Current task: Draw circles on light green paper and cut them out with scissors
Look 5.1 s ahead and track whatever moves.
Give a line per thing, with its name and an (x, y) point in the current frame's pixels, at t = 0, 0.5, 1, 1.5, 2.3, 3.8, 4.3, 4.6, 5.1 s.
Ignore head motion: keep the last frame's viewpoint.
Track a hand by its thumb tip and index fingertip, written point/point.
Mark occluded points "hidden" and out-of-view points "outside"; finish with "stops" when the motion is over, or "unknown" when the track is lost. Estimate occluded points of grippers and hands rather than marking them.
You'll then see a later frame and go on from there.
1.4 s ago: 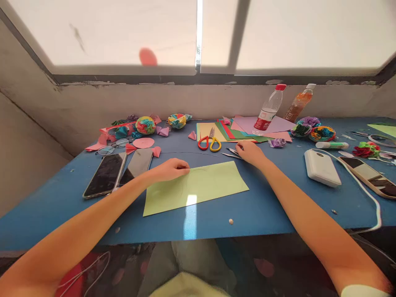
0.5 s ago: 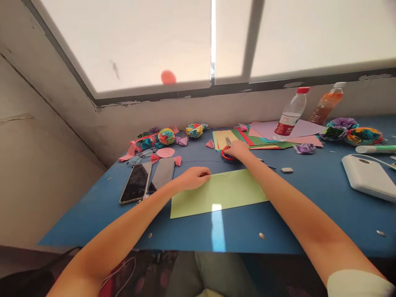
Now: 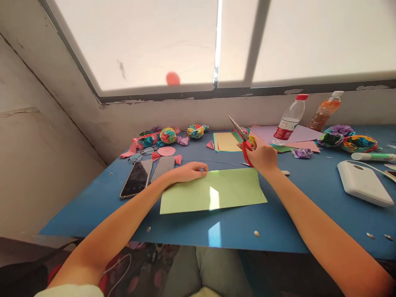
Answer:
light green paper sheet: (213, 191) (211, 156) (208, 154) (217, 161) (202, 154) (187, 153) (187, 154) (186, 154) (184, 154)
red and yellow scissors: (245, 140) (264, 135) (235, 157) (244, 153) (231, 160) (219, 174) (217, 180) stops
left hand: (207, 175)/(204, 178) (199, 152)/(198, 155) (200, 152)/(198, 151) (219, 172)/(219, 173) (205, 153)/(202, 151) (205, 155)/(205, 168) (211, 162)/(207, 174) unknown
right hand: (238, 144)/(249, 148) (261, 130)/(247, 139) (220, 161)/(216, 161) (229, 153)/(225, 156) (224, 159)/(220, 170) (228, 165)/(219, 192) (225, 167)/(211, 195) (224, 164)/(210, 187) (221, 164)/(206, 186)

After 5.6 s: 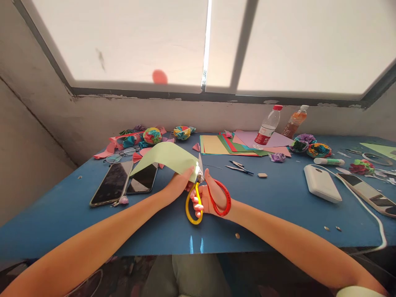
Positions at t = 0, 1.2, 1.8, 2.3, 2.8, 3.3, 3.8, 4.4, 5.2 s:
light green paper sheet: (168, 156) (179, 150) (175, 154) (172, 154) (173, 153) (173, 152) (171, 154) (174, 158) (173, 158)
left hand: (195, 164)/(190, 180) (193, 157)/(189, 159) (193, 159)/(189, 164) (193, 160)/(189, 169) (192, 158)/(189, 166) (193, 159)/(190, 167) (194, 161)/(191, 172) (194, 162)/(191, 173) (195, 162)/(191, 177)
right hand: (210, 166)/(191, 191) (215, 168)/(190, 193) (217, 163)/(195, 193) (216, 164)/(200, 195) (215, 165)/(197, 197) (219, 162)/(214, 197) (217, 164)/(203, 197) (215, 166)/(194, 196) (217, 168)/(196, 197)

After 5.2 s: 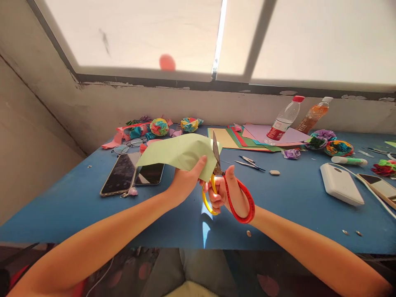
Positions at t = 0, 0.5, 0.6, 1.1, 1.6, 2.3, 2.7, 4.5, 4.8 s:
light green paper sheet: (184, 151) (183, 150) (183, 150) (187, 149) (185, 146) (194, 122) (190, 121) (192, 129) (193, 129)
red and yellow scissors: (218, 172) (217, 170) (217, 169) (218, 169) (218, 167) (219, 156) (211, 146) (214, 156) (212, 157)
left hand: (207, 156)/(202, 172) (206, 155)/(202, 169) (207, 155)/(202, 169) (206, 154)/(202, 163) (203, 151)/(198, 151) (209, 134)/(203, 140) (205, 128)/(196, 132) (202, 138)/(200, 140) unknown
right hand: (233, 163)/(208, 193) (229, 163)/(210, 189) (229, 163)/(210, 189) (228, 164)/(212, 191) (226, 162)/(211, 184) (225, 158)/(201, 171) (214, 149)/(196, 160) (227, 154)/(201, 172) (230, 148)/(192, 174)

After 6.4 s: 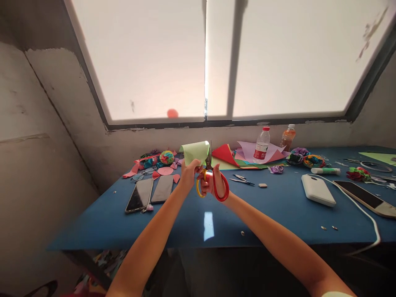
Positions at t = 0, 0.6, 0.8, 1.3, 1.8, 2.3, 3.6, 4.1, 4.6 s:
light green paper sheet: (196, 152) (191, 155) (188, 155) (191, 155) (192, 159) (191, 153) (188, 150) (191, 151) (192, 151)
left hand: (201, 162)/(197, 167) (200, 157)/(199, 160) (199, 155)/(196, 155) (203, 157)/(204, 165) (202, 159)/(202, 164) (203, 159)/(202, 164) (205, 160)/(204, 168) (205, 160)/(204, 166) (204, 161)/(204, 164)
right hand: (219, 162)/(199, 180) (216, 168)/(197, 187) (215, 169)/(197, 187) (217, 169)/(195, 185) (216, 169)/(203, 188) (216, 169)/(203, 188) (216, 170)/(204, 188) (215, 170)/(202, 187) (214, 167)/(203, 187)

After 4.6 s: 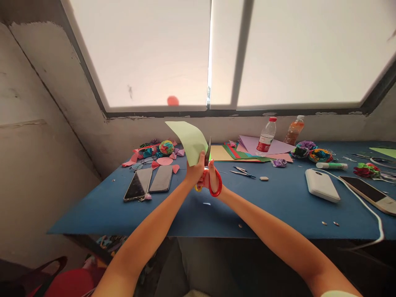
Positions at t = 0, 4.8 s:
light green paper sheet: (191, 140) (191, 154)

